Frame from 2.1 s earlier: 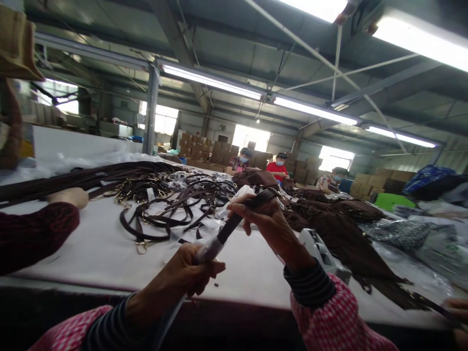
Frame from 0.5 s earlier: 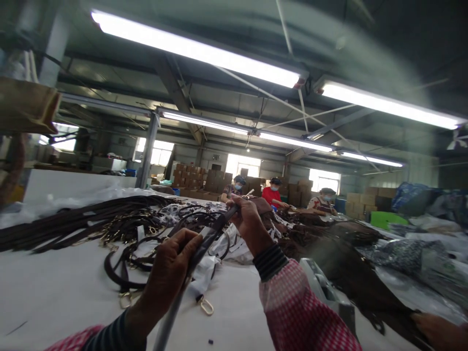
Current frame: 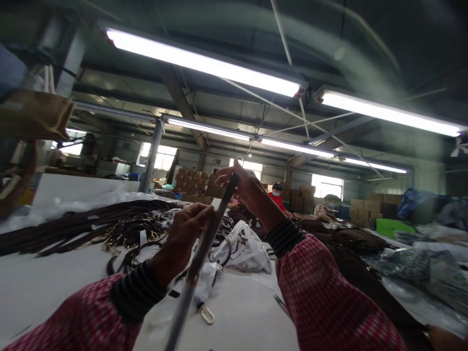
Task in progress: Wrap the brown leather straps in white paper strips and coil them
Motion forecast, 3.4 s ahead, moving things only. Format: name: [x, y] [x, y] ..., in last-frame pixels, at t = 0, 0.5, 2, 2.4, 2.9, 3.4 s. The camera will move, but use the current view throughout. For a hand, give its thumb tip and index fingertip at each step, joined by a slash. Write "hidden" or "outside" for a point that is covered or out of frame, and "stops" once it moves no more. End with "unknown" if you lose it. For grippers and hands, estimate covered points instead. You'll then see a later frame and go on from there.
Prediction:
left hand: [219, 207]/[215, 216] [223, 199]/[219, 203] [234, 172]/[234, 175] [238, 203]/[230, 194] [239, 187]/[227, 196] [237, 169]/[225, 175]
right hand: [235, 156]/[219, 175] [232, 157]/[213, 169] [230, 151]/[211, 161] [225, 164]/[220, 179] [225, 166]/[223, 180] [223, 189]/[211, 200]

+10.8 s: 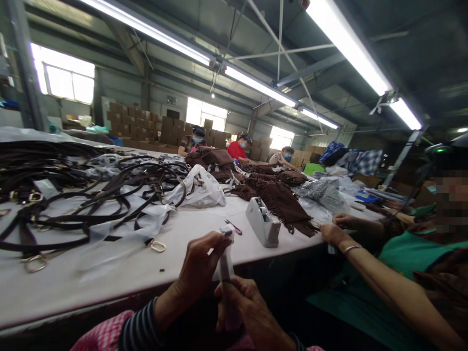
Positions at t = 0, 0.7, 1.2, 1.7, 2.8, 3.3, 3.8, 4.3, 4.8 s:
brown leather strap in white sleeve: [226, 263] [220, 268] [210, 257] [198, 238] [234, 190] [231, 203] [231, 214] [223, 183] [230, 190]
left hand: [231, 240]/[227, 250] [201, 280]/[203, 289] [213, 240]/[216, 255] [205, 219]/[206, 222] [235, 178]/[240, 185] [232, 204]/[230, 210] [237, 201]/[238, 215] [219, 167]/[226, 170] [228, 196]/[232, 201]
right hand: [222, 281]/[213, 296] [225, 265]/[227, 257] [218, 244]/[214, 256] [203, 273]/[194, 289] [226, 222]/[219, 231] [249, 223]/[243, 224] [244, 202]/[244, 209] [232, 203]/[230, 201] [234, 215]/[227, 227]

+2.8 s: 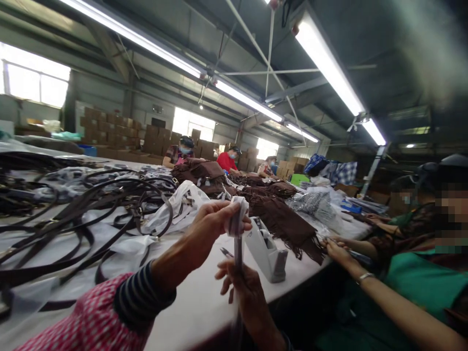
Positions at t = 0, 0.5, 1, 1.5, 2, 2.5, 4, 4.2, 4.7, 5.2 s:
brown leather strap in white sleeve: [238, 218] [233, 234] [236, 253] [225, 212] [233, 218] [252, 255] [211, 244] [205, 261] [218, 267] [220, 272]
left hand: [242, 206]/[248, 214] [234, 234]/[232, 241] [246, 238]/[247, 255] [222, 194]/[233, 199] [230, 226]/[236, 233] [243, 264]/[240, 269] [217, 262]/[221, 246] [200, 290]/[207, 275] unknown
right hand: [230, 263]/[218, 273] [262, 266]/[251, 263] [251, 234]/[251, 243] [237, 238]/[233, 232] [242, 255]/[231, 271] [263, 257]/[260, 269] [212, 277]/[198, 293] [208, 285]/[207, 295] [218, 287]/[219, 262] [217, 292]/[217, 271]

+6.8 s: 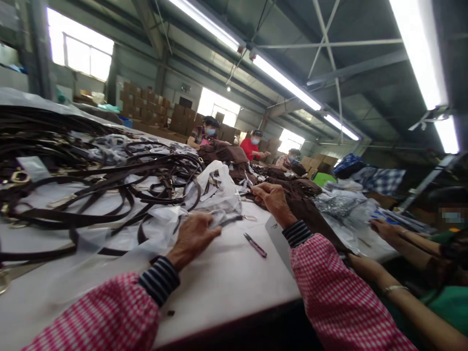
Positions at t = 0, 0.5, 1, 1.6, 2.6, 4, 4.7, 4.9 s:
brown leather strap in white sleeve: [223, 212] [187, 190] [168, 180] [184, 189] [216, 216] [226, 245] [224, 253] [223, 253]
white paper strip: hidden hidden hidden [194, 224] [239, 250] hidden hidden hidden
left hand: [220, 229]/[211, 235] [189, 190]/[183, 193] [172, 183]/[161, 197] [183, 187]/[179, 196] [215, 214]/[216, 217] [228, 255]/[229, 256] [228, 241]/[226, 240] [229, 240]/[225, 239]
right hand: [252, 191]/[248, 196] [236, 224]/[235, 226] [199, 225]/[199, 225] [209, 229]/[208, 231] [251, 270]/[256, 282] [231, 261]/[224, 264] [228, 252]/[225, 251] [225, 250]/[226, 251]

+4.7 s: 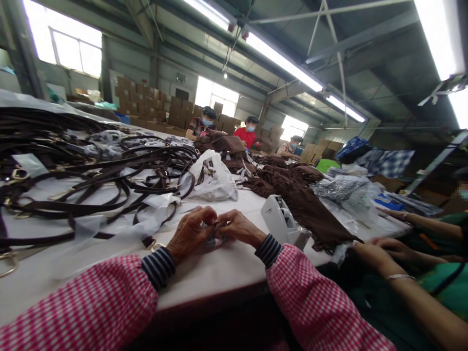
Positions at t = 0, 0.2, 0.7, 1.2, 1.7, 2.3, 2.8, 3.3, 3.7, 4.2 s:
brown leather strap in white sleeve: [214, 235] [214, 235] [227, 236] [220, 221] [223, 227] [221, 228] [222, 225] [221, 218] [216, 211] [217, 210]
white paper strip: hidden hidden [219, 233] [218, 234] [218, 236] [217, 235] [221, 229] [221, 220] [216, 212] [217, 211]
piece of clear tape: hidden hidden hidden hidden hidden hidden hidden hidden [307, 233] [307, 245]
left hand: [218, 224]/[216, 224] [219, 224]/[215, 223] [221, 239]/[225, 236] [223, 235]/[219, 238] [217, 236]/[217, 239] [221, 241]/[219, 238] [221, 234]/[218, 231] [222, 223]/[216, 228] [215, 206]/[213, 218] [219, 210]/[215, 222]
right hand: [219, 234]/[216, 234] [216, 232]/[217, 234] [219, 229]/[219, 231] [220, 233]/[218, 233] [225, 247]/[219, 238] [226, 250]/[219, 234] [307, 222]/[303, 223] [302, 225]/[304, 230] [310, 238]/[311, 239] [291, 249]/[297, 261]

